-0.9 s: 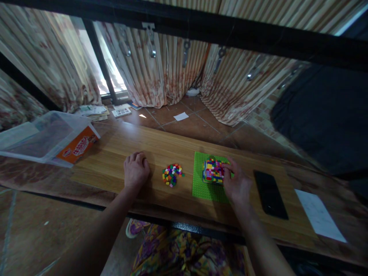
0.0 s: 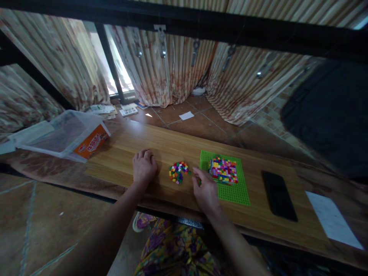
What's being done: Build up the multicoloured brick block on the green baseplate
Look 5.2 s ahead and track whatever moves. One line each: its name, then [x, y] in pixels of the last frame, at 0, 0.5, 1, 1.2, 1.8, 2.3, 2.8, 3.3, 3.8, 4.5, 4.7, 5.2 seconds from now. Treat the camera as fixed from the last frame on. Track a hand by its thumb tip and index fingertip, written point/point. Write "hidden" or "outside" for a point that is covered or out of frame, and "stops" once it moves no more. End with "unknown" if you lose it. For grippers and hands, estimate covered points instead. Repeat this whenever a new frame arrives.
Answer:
small green toy brick: [190, 172] [190, 173] [236, 167] [232, 165] [232, 165] [231, 164] hidden hidden hidden hidden hidden hidden
small magenta toy brick: hidden hidden hidden hidden hidden hidden hidden [187, 171] [187, 171] [186, 172] [189, 171] [237, 164]
right hand: [195, 177]/[191, 169] [193, 175]/[187, 170] [237, 168]/[235, 166] [235, 166]/[233, 161] [234, 166]/[233, 160] [233, 166]/[231, 160] [235, 168]/[229, 163] [235, 168]/[231, 162] [206, 182]/[200, 176] [186, 172]/[183, 167] [193, 176]/[187, 172] [240, 168]/[238, 163]

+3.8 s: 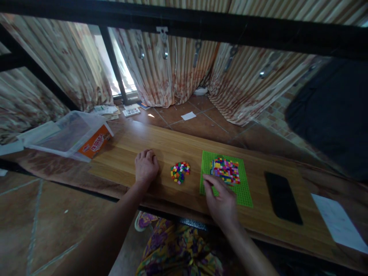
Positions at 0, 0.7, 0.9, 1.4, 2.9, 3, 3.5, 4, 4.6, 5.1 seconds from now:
small magenta toy brick: [189, 172] [188, 172] [191, 172] [240, 165] [236, 165] hidden hidden hidden hidden hidden
small red toy brick: hidden hidden hidden hidden [189, 169] [189, 169] [189, 169] [195, 170] [240, 166] [241, 165]
right hand: [208, 182]/[202, 176] [188, 173]/[185, 168] [195, 177]/[189, 173] [242, 169]/[241, 164] [238, 167]/[235, 161] [240, 167]/[238, 161] [195, 173]/[191, 165] [198, 172]/[193, 170] [240, 165]/[240, 164] [240, 164]/[239, 164]

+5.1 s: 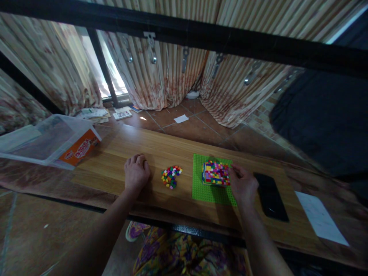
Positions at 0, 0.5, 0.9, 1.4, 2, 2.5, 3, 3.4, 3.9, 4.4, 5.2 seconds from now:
small orange-red toy brick: hidden hidden hidden [180, 172] [179, 171] [215, 169] [219, 167] [219, 167] [219, 167] [218, 167] hidden
right hand: [230, 167]/[230, 166] [230, 167]/[230, 165] [229, 167]/[229, 164] [197, 181]/[192, 175] [182, 174]/[175, 170] [218, 175]/[216, 168] [218, 167]/[220, 164] [220, 166]/[220, 164] [219, 167]/[221, 164] [218, 167]/[221, 164] [183, 177]/[179, 174]

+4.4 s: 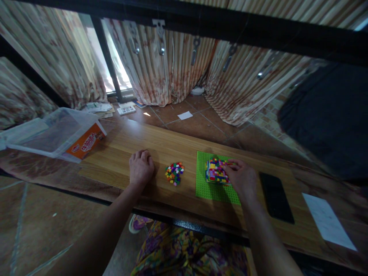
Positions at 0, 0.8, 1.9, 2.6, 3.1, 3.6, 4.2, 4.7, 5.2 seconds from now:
small coloured toy brick: hidden [184, 170] [232, 168] [225, 166] [225, 165] hidden hidden hidden hidden
small pink toy brick: hidden hidden hidden hidden hidden hidden [181, 169] [209, 170] [227, 165]
right hand: [223, 165]/[226, 162] [187, 174]/[183, 171] [233, 168]/[230, 167] [228, 166]/[225, 165] [227, 166]/[226, 164] [200, 172]/[197, 169] [182, 170]/[179, 167] [210, 173]/[207, 171] [229, 165]/[229, 165]

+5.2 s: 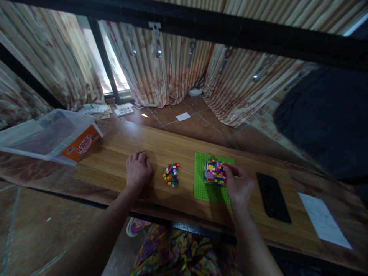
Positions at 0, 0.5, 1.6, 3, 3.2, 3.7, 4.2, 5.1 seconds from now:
small dark toy brick: hidden hidden hidden [178, 183] [178, 184] [224, 172] [227, 168] [228, 168]
right hand: [227, 166]/[227, 166] [225, 166]/[225, 166] [227, 168]/[229, 167] [180, 187]/[176, 189] [180, 188]/[176, 189] [226, 175]/[221, 173] [230, 168]/[225, 167] [230, 167]/[229, 166]

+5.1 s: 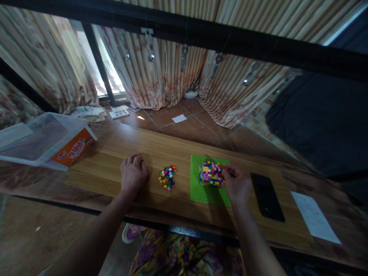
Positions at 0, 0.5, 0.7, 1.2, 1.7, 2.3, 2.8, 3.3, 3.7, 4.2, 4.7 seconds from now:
small pink toy brick: hidden hidden hidden [169, 189] [168, 188] [174, 189] [209, 177] [226, 177] [223, 170] stops
right hand: [225, 168]/[224, 168] [224, 169]/[225, 166] [224, 168]/[225, 166] [216, 177]/[216, 172] [169, 191]/[166, 191] [174, 190]/[171, 192] [213, 183]/[209, 179] [227, 178]/[225, 177] [225, 170]/[221, 171] [225, 169]/[222, 165] [225, 169]/[222, 167]

